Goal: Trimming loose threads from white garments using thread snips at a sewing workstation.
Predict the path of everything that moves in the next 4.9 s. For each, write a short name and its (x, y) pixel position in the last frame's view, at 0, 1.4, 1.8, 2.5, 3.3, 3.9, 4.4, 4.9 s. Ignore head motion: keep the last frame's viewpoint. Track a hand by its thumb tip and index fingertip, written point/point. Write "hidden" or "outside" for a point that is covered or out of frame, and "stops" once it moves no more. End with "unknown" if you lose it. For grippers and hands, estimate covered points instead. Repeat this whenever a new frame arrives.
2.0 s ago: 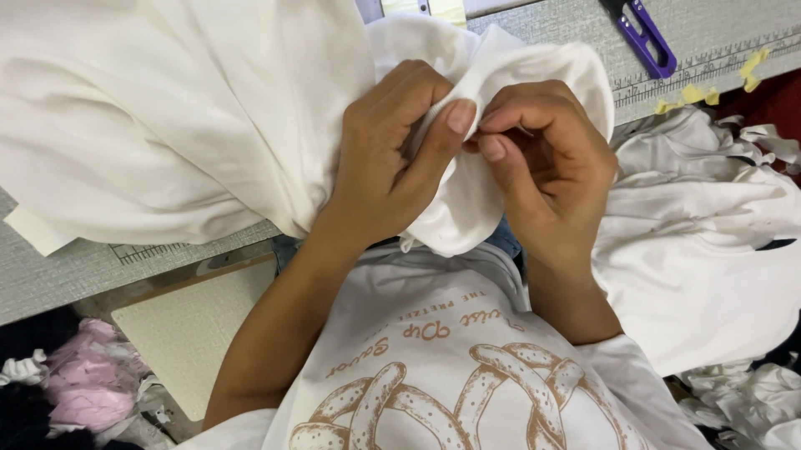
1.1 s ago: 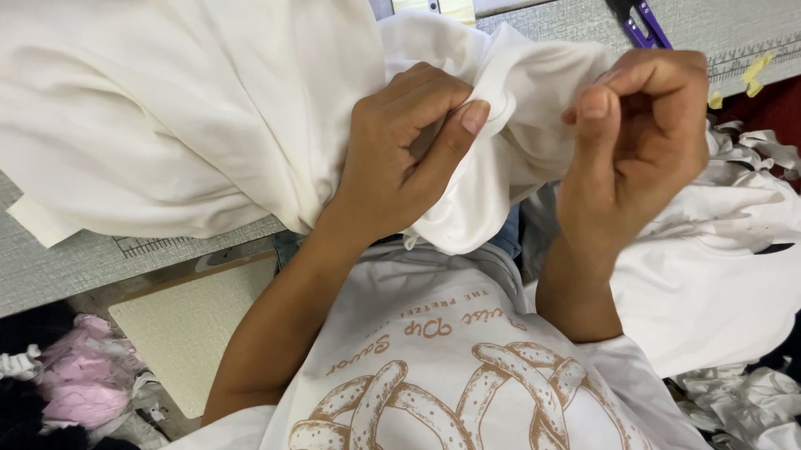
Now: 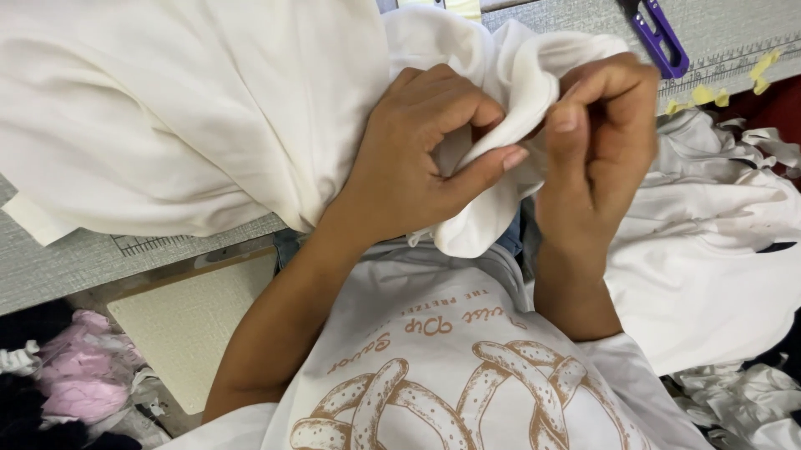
left hand: (524, 150)/(484, 145) (515, 155)/(494, 142) (517, 155)/(494, 144) (510, 146)/(502, 131) (513, 147)/(482, 151) (505, 150)/(488, 114) (503, 145)/(478, 129) (504, 148)/(486, 121)
right hand: (579, 95)/(579, 97) (537, 131)/(543, 122) (574, 97)/(563, 106) (534, 123)/(537, 110) (583, 92)/(563, 105) (531, 141)/(539, 135) (570, 110)/(564, 111) (521, 137)/(532, 134)

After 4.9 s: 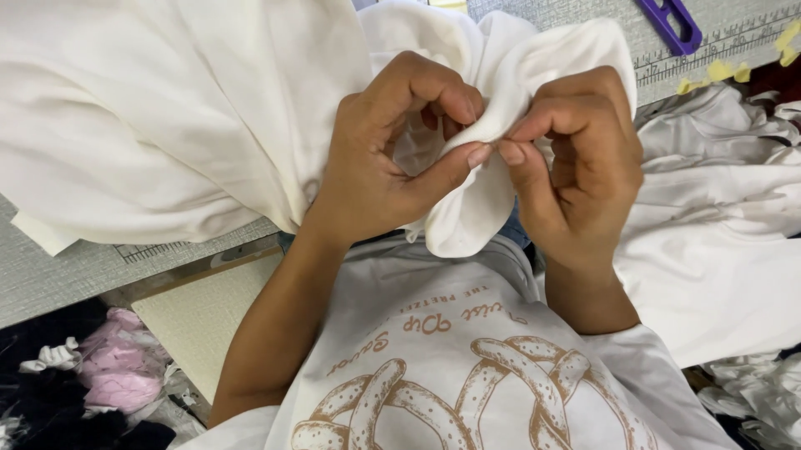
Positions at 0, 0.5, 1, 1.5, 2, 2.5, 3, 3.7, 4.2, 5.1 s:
white garment: (313, 110) (311, 111) (308, 109) (308, 93) (308, 100) (318, 115) (331, 116) (328, 124) (328, 123) (335, 118)
left hand: (488, 145)/(468, 117) (486, 139)/(471, 117) (485, 137)/(466, 132) (475, 143)/(453, 132) (483, 193)/(470, 117) (463, 219)/(469, 199) (470, 203)/(483, 196) (467, 205)/(472, 212) (472, 207)/(481, 202) (475, 195)/(463, 212)
right hand: (508, 132)/(521, 127) (575, 90)/(586, 94) (534, 112)/(531, 122) (612, 29)/(604, 54) (528, 91)/(541, 88) (570, 133)/(572, 122) (541, 190)/(536, 167) (626, 128)/(608, 106) (536, 177)/(523, 157) (566, 199)/(571, 180)

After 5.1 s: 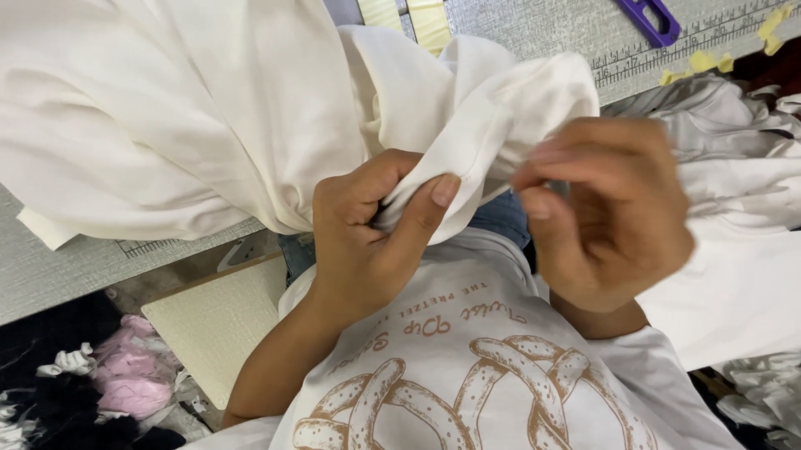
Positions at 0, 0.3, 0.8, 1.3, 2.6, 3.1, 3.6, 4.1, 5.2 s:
white garment: (310, 112) (304, 115) (302, 117) (302, 118) (306, 118) (305, 118) (297, 116) (294, 119) (291, 121)
left hand: (446, 183)/(439, 202) (455, 188)/(444, 212) (447, 190)/(445, 204) (454, 185)/(447, 205) (451, 184)/(453, 191) (452, 182)/(447, 201) (443, 180)/(445, 189) (448, 182)/(447, 201) (434, 179)/(434, 210)
right hand: (531, 184)/(534, 165) (493, 169)/(483, 152) (572, 85)/(566, 96) (491, 165)/(486, 154) (524, 142)/(510, 120) (507, 140)/(500, 137) (556, 112)/(535, 137) (498, 160)/(493, 150) (492, 150)/(488, 146)

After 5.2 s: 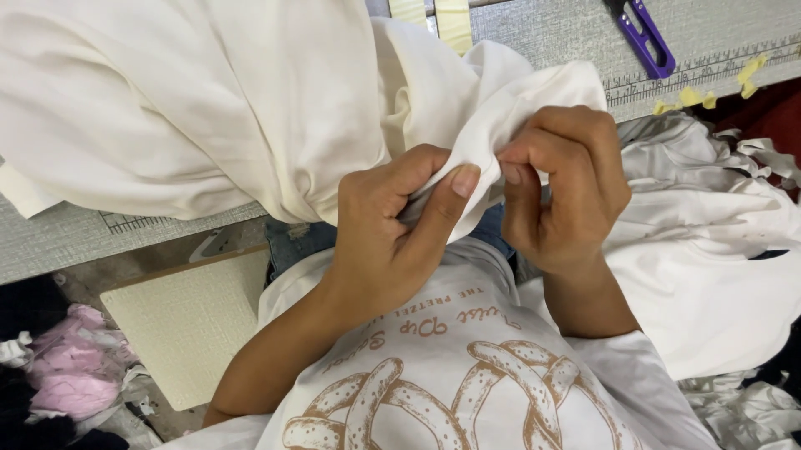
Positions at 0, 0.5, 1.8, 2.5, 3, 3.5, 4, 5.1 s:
left hand: (467, 173)/(457, 206) (474, 178)/(476, 198) (484, 185)/(439, 231) (506, 195)/(448, 233) (491, 191)/(464, 224) (498, 199)/(475, 219) (490, 192)/(474, 212) (479, 193)/(459, 221)
right hand: (520, 152)/(513, 149) (519, 192)/(513, 189) (550, 172)/(541, 162) (560, 174)/(550, 166) (592, 168)/(549, 169) (535, 184)/(529, 178) (532, 216)/(540, 190) (580, 139)/(552, 153)

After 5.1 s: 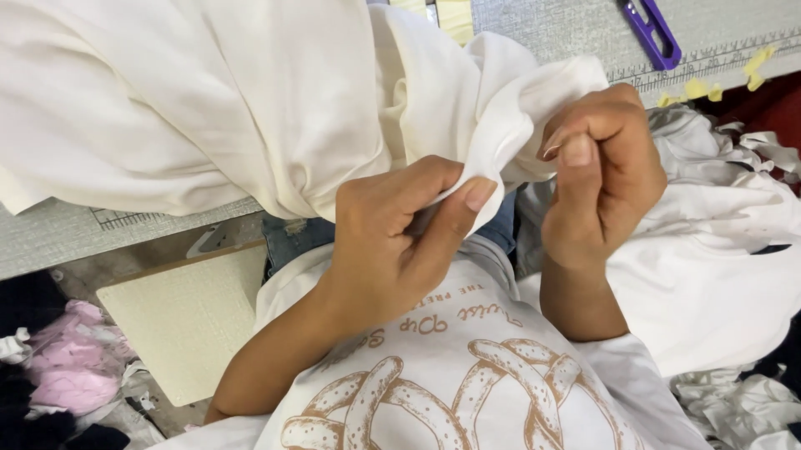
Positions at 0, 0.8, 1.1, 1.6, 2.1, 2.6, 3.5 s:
right hand: (582, 133)/(553, 147) (532, 186)/(520, 194) (542, 193)/(529, 182) (563, 164)/(561, 157) (509, 197)/(504, 194) (520, 196)/(509, 178) (514, 180)/(505, 186)

